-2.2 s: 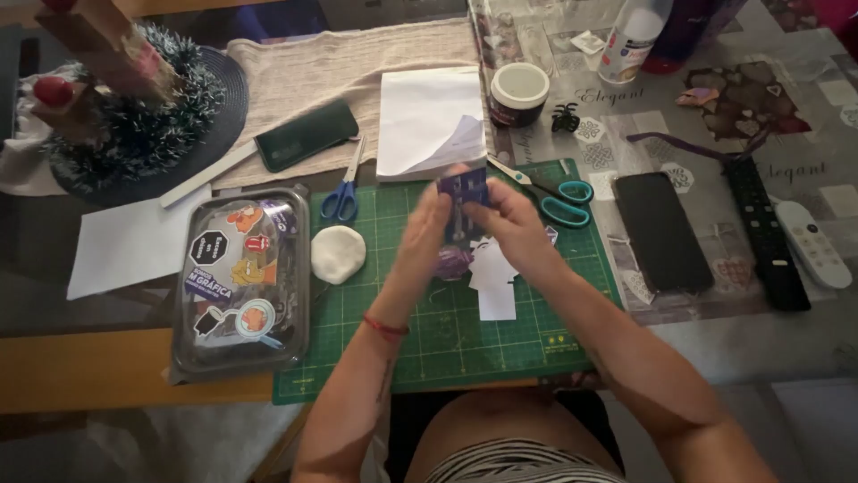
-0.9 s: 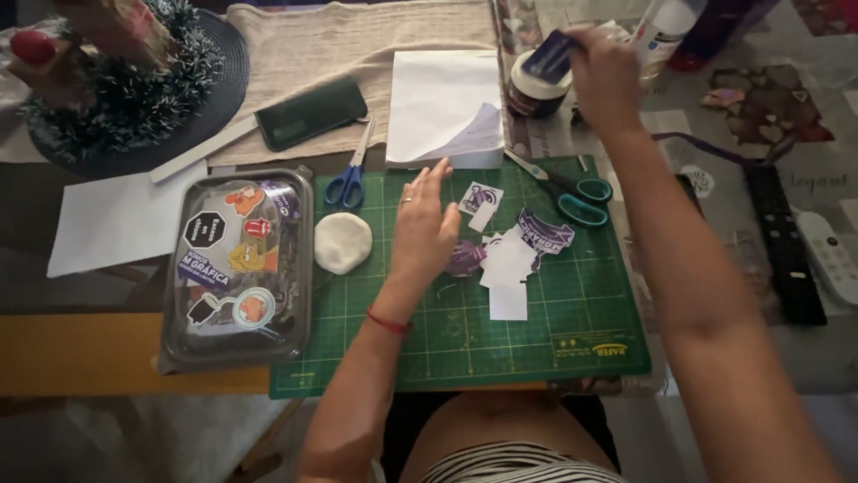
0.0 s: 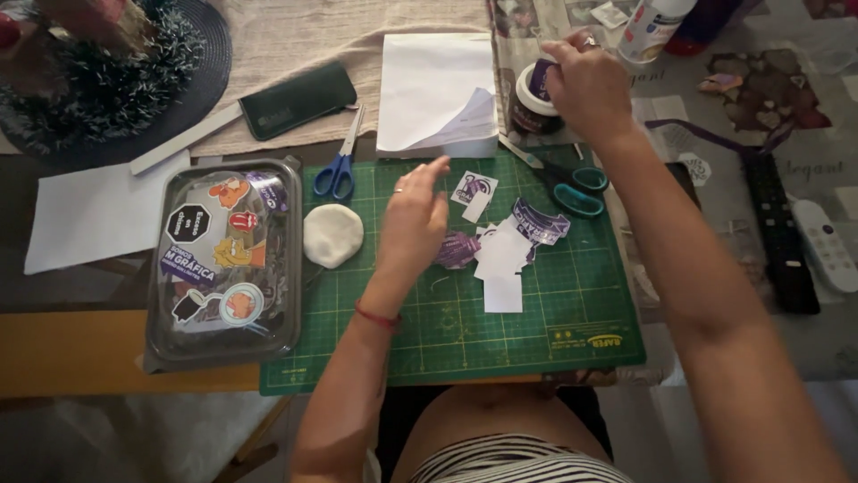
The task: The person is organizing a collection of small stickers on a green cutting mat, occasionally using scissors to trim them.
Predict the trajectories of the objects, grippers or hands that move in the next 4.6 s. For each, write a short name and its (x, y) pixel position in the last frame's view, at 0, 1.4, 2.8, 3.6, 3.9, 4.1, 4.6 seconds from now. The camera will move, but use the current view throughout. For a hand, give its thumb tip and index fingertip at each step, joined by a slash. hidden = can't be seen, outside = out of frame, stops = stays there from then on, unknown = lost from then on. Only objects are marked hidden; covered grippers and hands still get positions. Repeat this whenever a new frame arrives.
black-and-white '10' logo stickers: (473, 189) (486, 154) (544, 157) (514, 192) (514, 195) (530, 176) (618, 87)
green cutting mat: (449, 272) (449, 272) (449, 272) (450, 271) (459, 269) (471, 258) (479, 251)
plastic container with sticker-covered lid: (225, 262) (225, 262) (225, 262) (210, 275) (222, 268) (233, 249) (241, 251)
left hand: (438, 197)/(448, 159) (466, 190)/(471, 181) (154, 220)/(153, 203) (289, 392)/(293, 398) (307, 383)/(308, 402) (312, 360)/(306, 380) (432, 285)/(412, 282)
right hand: (555, 68)/(546, 43) (509, 151)/(504, 141) (562, 164)/(563, 155) (529, 191)/(526, 193) (527, 190)/(522, 193) (544, 172)/(541, 179) (631, 83)/(629, 87)

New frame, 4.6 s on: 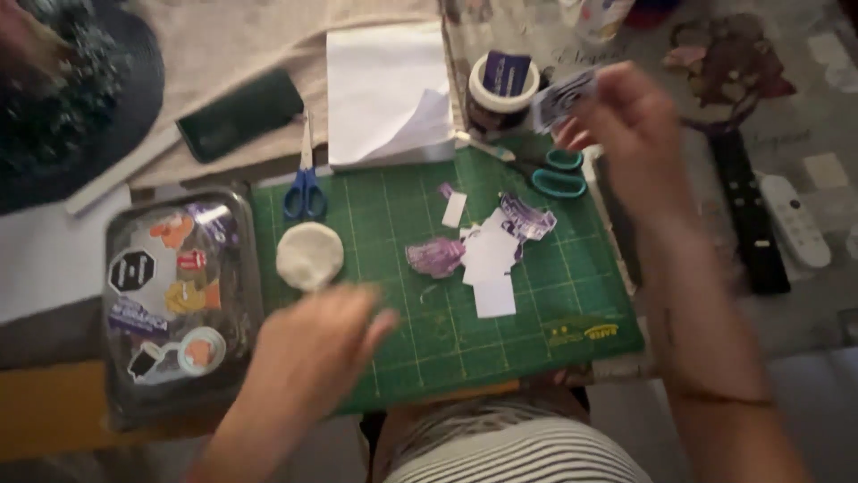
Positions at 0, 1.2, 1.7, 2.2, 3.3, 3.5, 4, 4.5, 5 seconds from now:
teal-handled scissors: (534, 168) (534, 168) (542, 172) (593, 164) (411, 66) stops
black-and-white '10' logo stickers: (563, 101) (509, 137) (616, 74) (750, 26) (490, 149) (472, 179) (471, 182) (464, 180) (568, 108)
left hand: (392, 322)/(372, 319) (415, 152)/(422, 123) (479, 179)/(507, 157) (533, 160)/(567, 143) (433, 132)/(446, 127) (462, 184)/(470, 168) (458, 191)/(466, 184) (441, 188)/(456, 168) (420, 168)/(432, 154)
right hand: (575, 97)/(574, 102) (529, 139)/(525, 134) (613, 89)/(617, 96) (728, 41)/(737, 46) (509, 154)/(507, 147) (488, 172)/(478, 161) (485, 170)/(484, 173) (487, 158)/(475, 168) (583, 101)/(582, 101)

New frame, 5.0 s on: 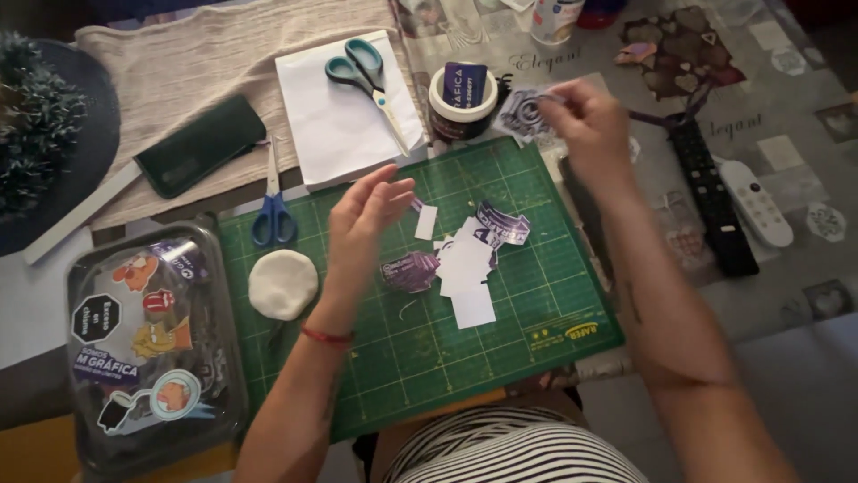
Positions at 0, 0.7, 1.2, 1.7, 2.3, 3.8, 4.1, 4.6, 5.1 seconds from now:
black-and-white '10' logo stickers: (526, 114) (504, 152) (501, 157) stops
curled purple sticker: (503, 224) (503, 224) (503, 224) (503, 224) (503, 224) (507, 225) (515, 216) (420, 209) (396, 192)
left hand: (385, 186)/(397, 169) (378, 186)/(389, 165) (402, 202)/(407, 186) (404, 203)/(407, 186) (404, 202)/(405, 188) (393, 202)/(397, 182) (398, 205)/(403, 186) (417, 218)/(434, 197) (403, 205)/(415, 192)
right hand: (541, 105)/(541, 105) (524, 148)/(513, 132) (522, 151)/(509, 132) (509, 154)/(505, 135) (530, 135)/(520, 131) (501, 225)/(490, 204) (521, 206)/(516, 201) (456, 203)/(456, 171) (477, 312)/(448, 261)

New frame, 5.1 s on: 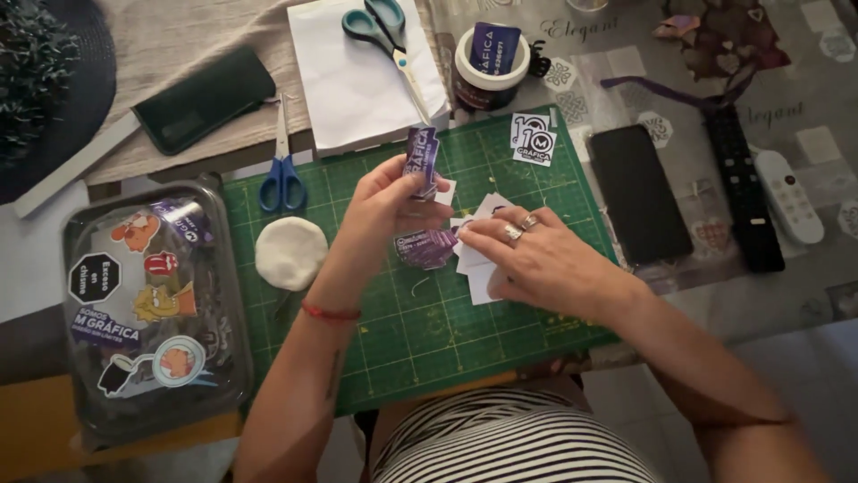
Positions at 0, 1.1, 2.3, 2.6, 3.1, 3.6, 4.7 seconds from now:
black-and-white '10' logo stickers: (532, 138) (532, 138) (532, 138) (532, 138) (532, 138) (527, 137) (458, 181)
curled purple sticker: (422, 160) (375, 170) (360, 181) stops
purple '10' logo sticker: hidden hidden (493, 213) (425, 177) (421, 180) (432, 181) (425, 188)
pile of white-backed stickers: (480, 255) (481, 247) (496, 248) stops
left hand: (425, 175)/(438, 161) (378, 184)/(355, 170) (489, 233)/(492, 215) (434, 188)/(426, 172) (430, 190)/(429, 175) (427, 189)/(442, 175) (446, 202)/(449, 184)
right hand: (493, 292)/(467, 237) (493, 282)/(493, 248) (518, 212)/(516, 191) (475, 274)/(491, 231) (492, 267)/(473, 208) (527, 156)/(534, 115) (471, 154)/(464, 150)

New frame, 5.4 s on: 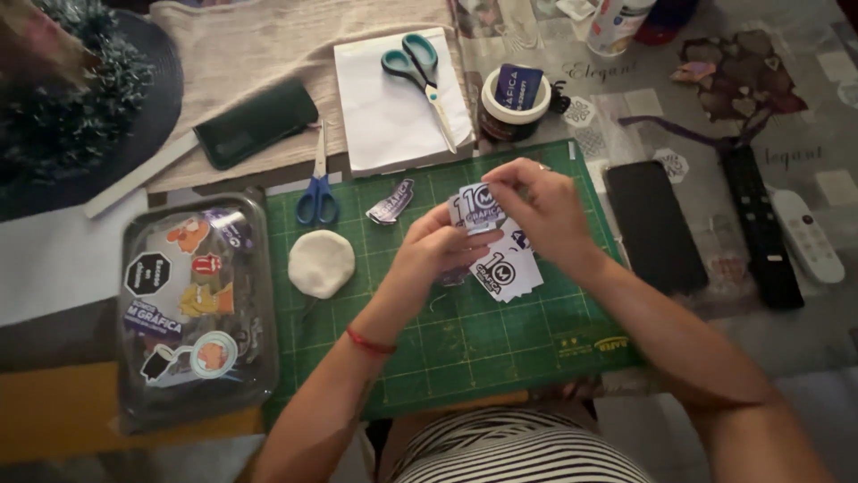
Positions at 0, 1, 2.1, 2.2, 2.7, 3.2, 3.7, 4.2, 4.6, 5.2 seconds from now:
black-and-white '10' logo stickers: (479, 208) (473, 238) (430, 213) (429, 213) (424, 210) (429, 214) (428, 216) (429, 216) (433, 213) (435, 211)
black-and-white '10' logo sticker: (496, 274) (496, 274) (496, 274) (496, 274) (488, 275) (485, 265) (483, 232) (481, 226) (478, 223) (497, 203)
pile of white-backed stickers: (516, 263) (516, 263) (516, 263) (516, 263) (516, 263) (496, 287) (491, 254) (501, 238) stops
left hand: (469, 232)/(481, 204) (473, 221)/(483, 210) (440, 203)/(460, 191) (441, 202)/(459, 191) (436, 200)/(455, 188) (439, 201)/(458, 189) (438, 201)/(457, 189) (437, 202)/(456, 196) (437, 206)/(455, 187) (441, 206)/(460, 185)
right hand: (488, 188)/(487, 181) (459, 251)/(450, 201) (518, 270)/(525, 225) (512, 280)/(515, 225) (501, 289)/(504, 233) (501, 275)/(491, 241) (499, 231)/(473, 211) (511, 201)/(520, 198) (486, 246)/(491, 209) (501, 206)/(509, 207)

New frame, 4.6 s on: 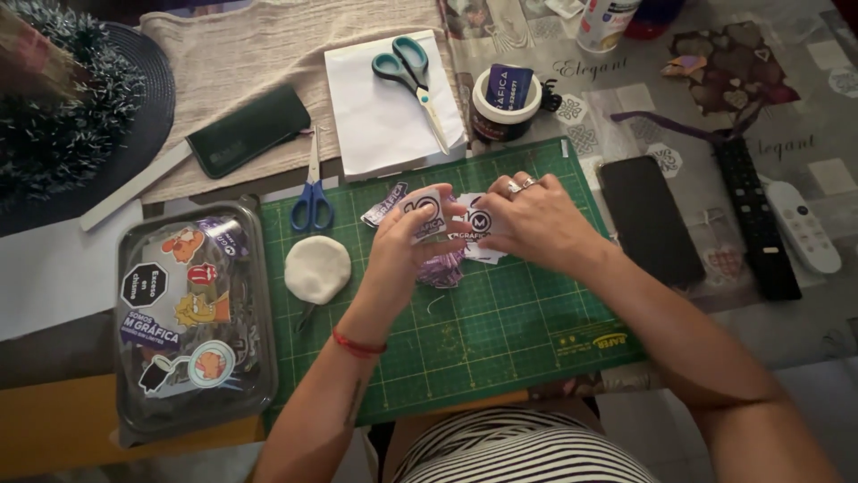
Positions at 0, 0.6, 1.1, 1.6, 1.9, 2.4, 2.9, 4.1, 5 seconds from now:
black-and-white '10' logo sticker: (472, 223) (490, 203) (489, 216) (459, 208) (440, 216) hidden hidden hidden hidden
purple '10' logo sticker: hidden hidden (521, 237) (521, 237) (508, 220) (491, 197) (501, 175) hidden hidden
left hand: (430, 207)/(448, 188) (434, 207)/(453, 186) (434, 198)/(464, 197) (449, 206)/(465, 201) (428, 202)/(443, 181) (445, 210)/(458, 190) (408, 189)/(455, 193) (432, 203)/(452, 190) (438, 204)/(459, 193)
right hand: (481, 246)/(486, 209) (495, 205)/(503, 206) (489, 214)/(486, 211) (488, 202)/(481, 183) (480, 218)/(473, 185) (497, 204)/(494, 169) (519, 179)/(524, 173) (493, 254)/(496, 210) (495, 237)/(513, 232)

